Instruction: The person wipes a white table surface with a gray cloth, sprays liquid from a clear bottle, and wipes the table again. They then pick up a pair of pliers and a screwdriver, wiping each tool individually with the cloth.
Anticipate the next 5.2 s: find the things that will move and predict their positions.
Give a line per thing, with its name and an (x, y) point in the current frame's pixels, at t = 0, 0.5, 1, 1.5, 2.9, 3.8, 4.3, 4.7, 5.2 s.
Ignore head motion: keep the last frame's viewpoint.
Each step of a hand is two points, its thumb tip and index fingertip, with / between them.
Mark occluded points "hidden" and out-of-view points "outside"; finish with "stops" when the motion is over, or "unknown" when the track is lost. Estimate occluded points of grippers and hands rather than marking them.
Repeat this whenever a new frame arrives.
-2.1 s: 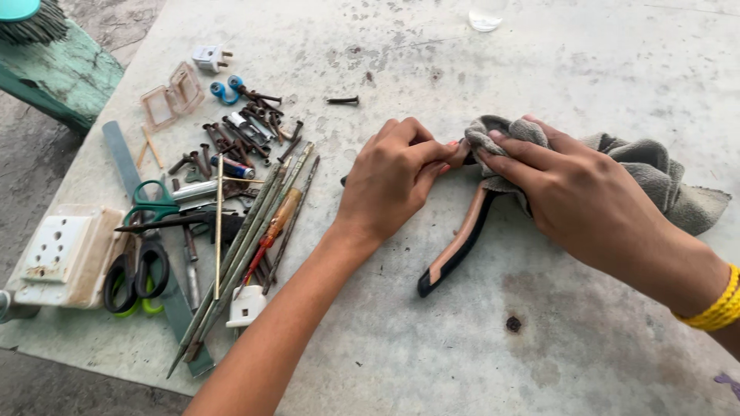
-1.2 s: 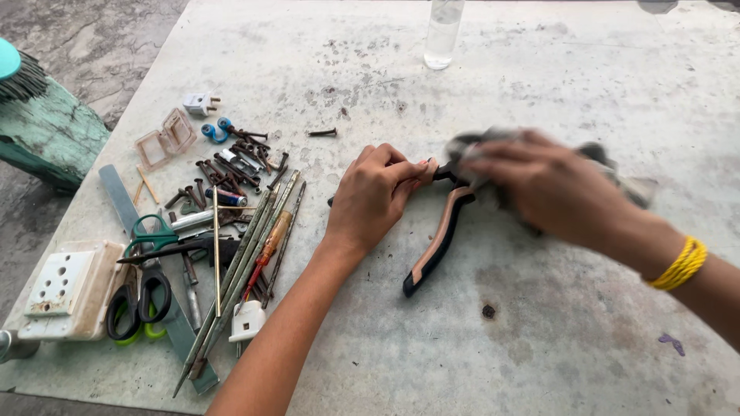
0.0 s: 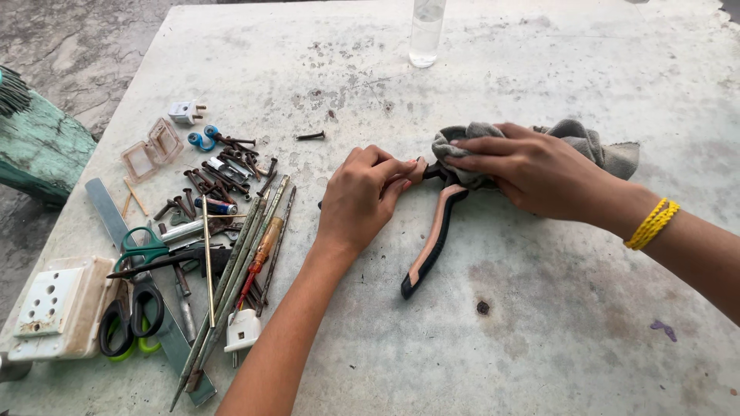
gray cloth: (561, 144) (556, 155) (391, 99) (371, 90) (371, 90) (371, 90) (371, 90) (371, 90) (403, 127)
pliers with peach and black handles: (441, 190) (435, 195) (410, 208) (505, 142) (551, 154) stops
amber and red screwdriver: (260, 257) (260, 257) (260, 257) (260, 257) (260, 257) (249, 251) (310, 134) (325, 112) (326, 103)
left hand: (409, 181)/(409, 172) (408, 194)/(403, 178) (380, 202)/(371, 186) (467, 138)/(452, 139) (323, 191)/(309, 186) (201, 217)/(186, 217) (291, 138)/(314, 155) (313, 112)/(328, 117) (312, 90)/(313, 98)
right hand: (493, 179)/(454, 162) (532, 138)/(500, 124) (388, 72)/(362, 46) (587, 123)/(521, 159) (407, 167)/(395, 131) (254, 244)/(240, 246) (327, 138)/(340, 131) (383, 95)/(361, 84) (424, 122)/(423, 115)

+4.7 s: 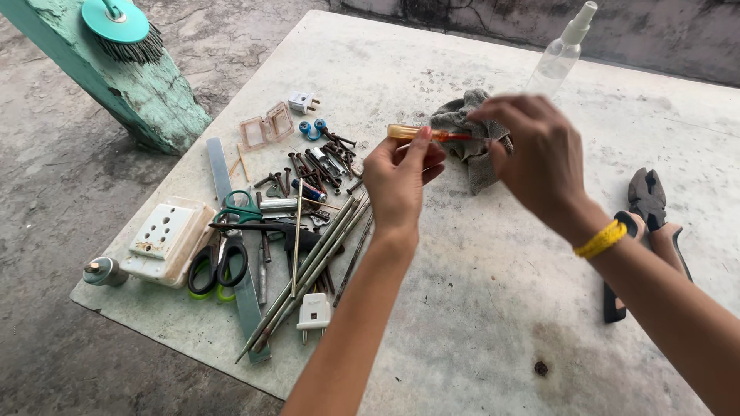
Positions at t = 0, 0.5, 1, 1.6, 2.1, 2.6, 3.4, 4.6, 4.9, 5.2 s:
gray cloth: (472, 133) (494, 167) (508, 188) (534, 189) (539, 194) (541, 193) (541, 194) (535, 196) (500, 173) (527, 191)
amber and red screwdriver: (435, 135) (432, 127) (435, 134) (456, 144) (451, 150) (455, 148) (462, 149) (436, 130) (422, 137) (438, 163)
left hand: (425, 132)/(434, 140) (424, 113)/(420, 119) (432, 119)/(431, 115) (466, 135)/(454, 138) (466, 135)/(447, 146) (468, 141)/(449, 150) (470, 145)/(465, 121) (442, 118)/(442, 112) (431, 147)/(420, 134) (428, 168)/(436, 164)
right hand: (489, 134)/(475, 119) (516, 167)/(515, 160) (482, 149)/(480, 142) (459, 169)/(473, 158) (466, 168)/(474, 164) (465, 167)/(476, 163) (475, 167)/(483, 170) (461, 174)/(479, 172) (484, 154)/(495, 152) (451, 177)/(456, 156)

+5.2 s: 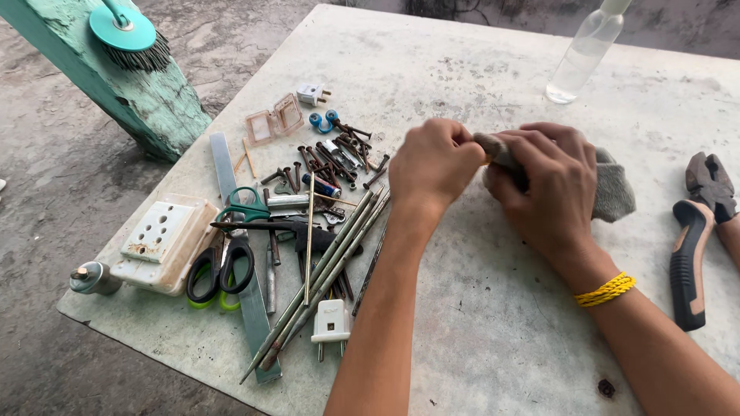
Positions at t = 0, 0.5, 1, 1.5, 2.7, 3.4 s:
gray cloth: (590, 179) (587, 179) (558, 173) (556, 174) (579, 179) (593, 184)
amber and red screwdriver: (476, 153) (473, 128) (519, 111) (510, 114) (493, 113) (512, 109)
left hand: (466, 158)/(473, 155) (462, 95)/(448, 102) (518, 119)/(522, 93) (518, 117)/(514, 100) (511, 111)/(505, 120) (513, 118)/(523, 106)
right hand: (491, 169)/(498, 143) (499, 157)/(525, 158) (520, 145)/(528, 145) (511, 144)/(533, 149) (507, 145)/(532, 142) (514, 145)/(533, 127)

